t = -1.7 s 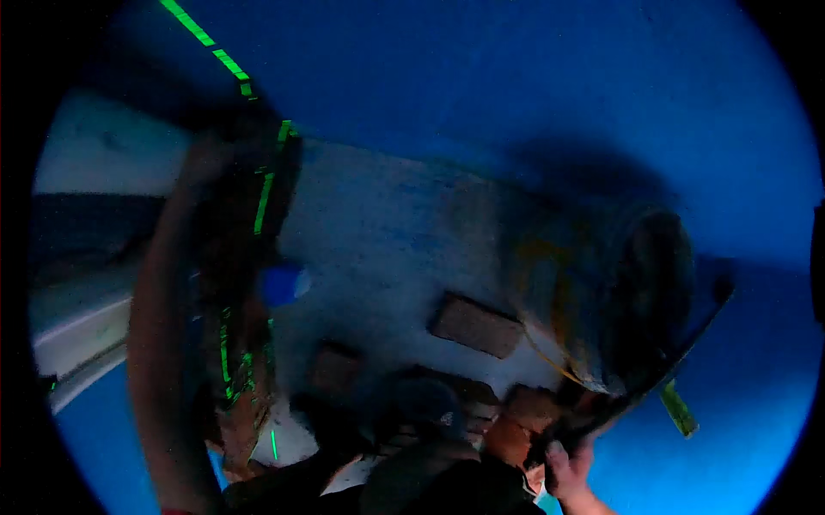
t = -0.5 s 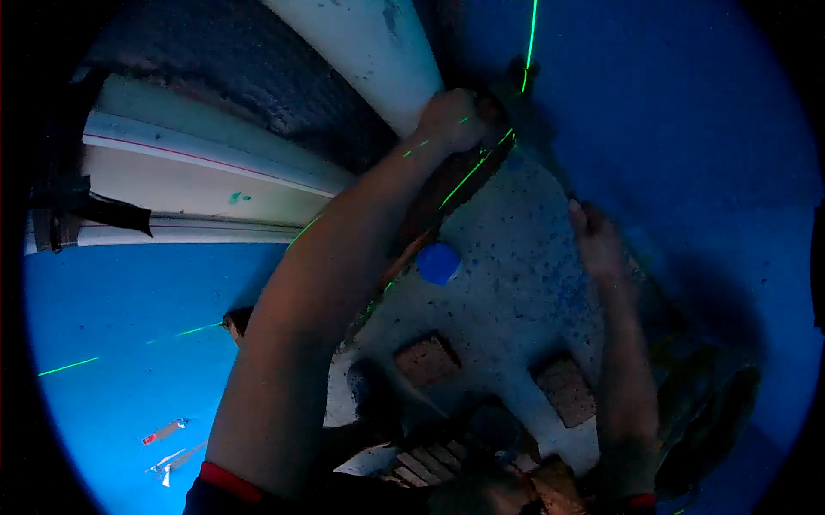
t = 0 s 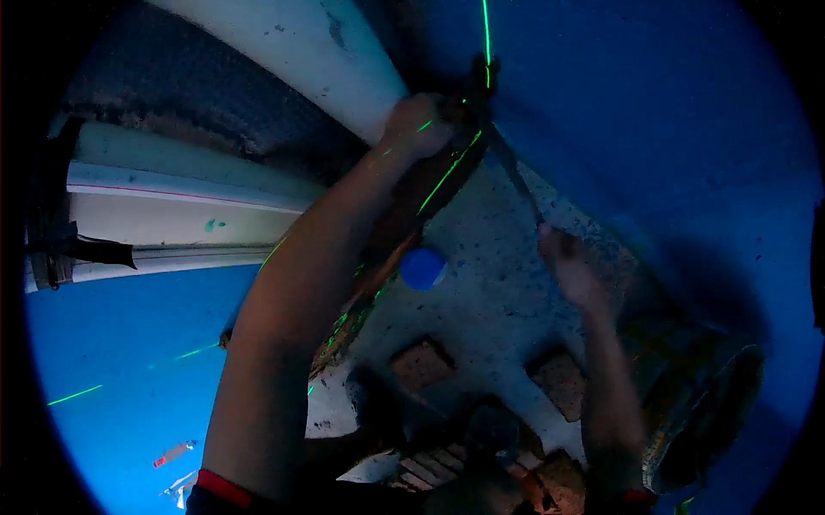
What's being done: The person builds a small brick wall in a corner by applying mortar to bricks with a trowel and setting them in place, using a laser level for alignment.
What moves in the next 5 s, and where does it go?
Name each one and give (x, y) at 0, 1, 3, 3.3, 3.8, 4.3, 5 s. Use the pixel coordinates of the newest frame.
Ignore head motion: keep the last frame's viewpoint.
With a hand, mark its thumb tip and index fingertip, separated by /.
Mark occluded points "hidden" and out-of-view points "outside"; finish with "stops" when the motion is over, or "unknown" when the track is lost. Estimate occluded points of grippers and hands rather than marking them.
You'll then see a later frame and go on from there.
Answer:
metal brick trowel: (513, 174) (536, 163) (465, 195) (462, 213) (491, 190) (465, 234) (511, 272)
small red brick piece: (454, 113) (464, 109) (456, 107) (457, 108) (459, 104) (455, 105) (475, 110)
left hand: (463, 126)/(446, 112) (461, 130)/(447, 112) (474, 107)/(464, 106) (474, 108)/(465, 107) (471, 110)/(450, 108) (470, 110)/(451, 106) (425, 273)/(439, 253)
right hand: (545, 227)/(543, 241) (560, 195)/(573, 241) (451, 231)/(440, 255) (453, 267)/(444, 290) (492, 227)/(478, 252) (478, 283)/(478, 315) (528, 327)/(519, 354)

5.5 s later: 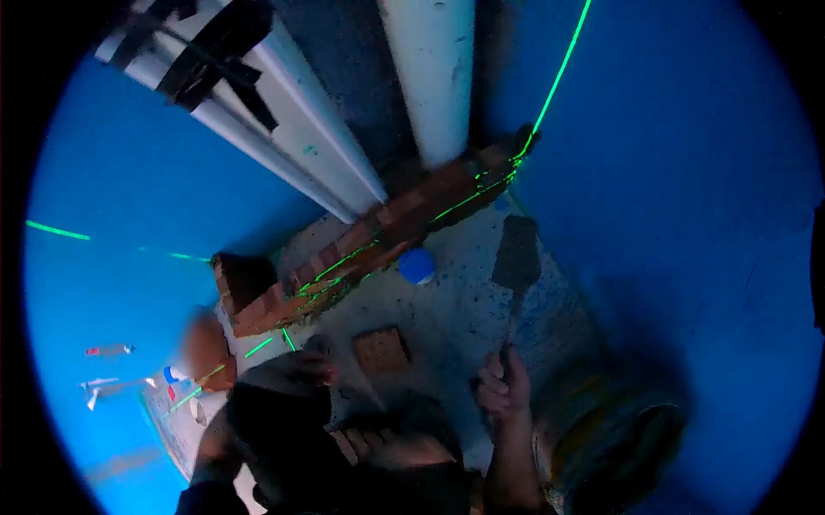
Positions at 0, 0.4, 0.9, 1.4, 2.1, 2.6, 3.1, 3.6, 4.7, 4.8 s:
metal brick trowel: (516, 283) (507, 262) (506, 274) (487, 365) (469, 376) (457, 383) (419, 342) (482, 368) (483, 360) (479, 360)
left hand: (315, 363)/(317, 365) (300, 385)/(304, 387) (298, 398)/(303, 399) (307, 380)/(311, 382) (322, 387)/(324, 379) (288, 376)/(303, 387) (277, 405)/(274, 399) (218, 367)/(223, 354) (313, 402)/(333, 392) (323, 401)/(340, 388)
right hand: (514, 350)/(504, 375) (501, 312)/(488, 333) (510, 323)/(500, 351) (476, 410)/(475, 427) outside (471, 459)/(490, 444) (434, 408)/(450, 394) (492, 424)/(496, 407) (486, 399)/(494, 394) (482, 395)/(489, 395)

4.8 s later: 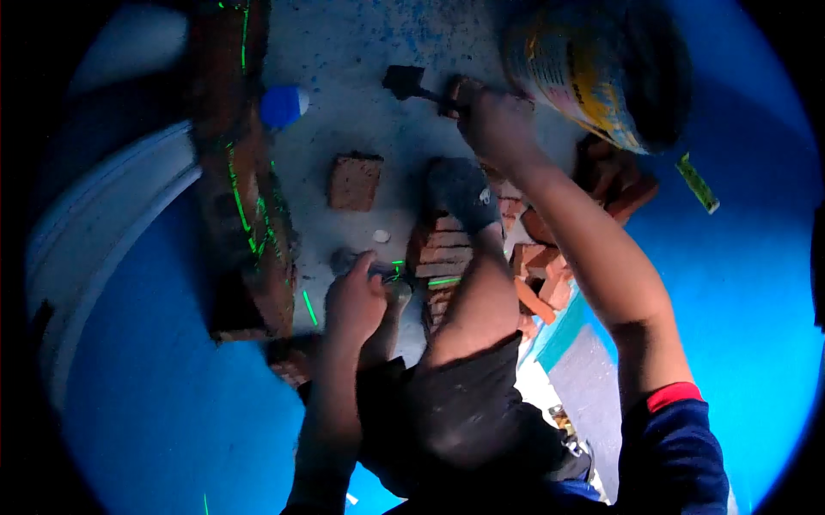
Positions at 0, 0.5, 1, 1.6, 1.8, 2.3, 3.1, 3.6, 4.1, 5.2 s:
metal brick trowel: (428, 93) (589, 294) (606, 377) (540, 297) (558, 338) (567, 326) (552, 330) (560, 334) stops
pair of red bricks: hidden (467, 184) (467, 184) (467, 184) (467, 184) (425, 159) (355, 114) (296, 10) stops
pair of red bricks: hidden (453, 217) (453, 217) (453, 217) (453, 217) (453, 217) (453, 217) (468, 214) (464, 191) (507, 104)
left hand: (379, 279)/(373, 253) (409, 340)/(403, 329) (418, 346)/(411, 347) (418, 279)/(402, 264) (483, 225)/(501, 202) (485, 194)/(496, 164) (431, 168)/(429, 106) (473, 206)/(483, 181) (480, 206)/(491, 183) (479, 138)/(491, 97)
right hand: (469, 115)/(474, 109) (560, 359)/(560, 368) (589, 393)/(586, 418) (532, 326)/(530, 336) (559, 377)/(560, 391) (571, 382)/(579, 393) (553, 392)/(562, 403) (562, 391)/(573, 401) (560, 394)/(571, 405) (566, 390)/(574, 396)

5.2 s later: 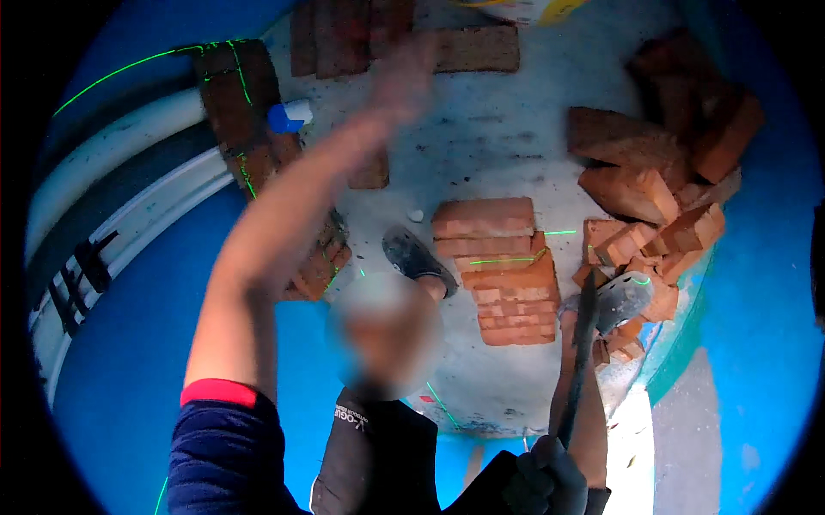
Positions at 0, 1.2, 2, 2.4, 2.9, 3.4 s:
pair of red bricks: (483, 223) (328, 43) stops
pair of orange-red bricks: (503, 265) (503, 265) (499, 256) (477, 233) (475, 223) (453, 219)
left hand: (437, 87)/(426, 41) (319, 73)/(293, 44) (548, 281)/(556, 268) (490, 221)/(474, 190) (497, 239)/(453, 210) (468, 234)/(428, 203)
right hand: (556, 444)/(557, 459) (552, 440)/(550, 462) (554, 451)/(552, 465) (568, 448)/(564, 476) (552, 442)/(552, 472) (554, 425)/(545, 441)

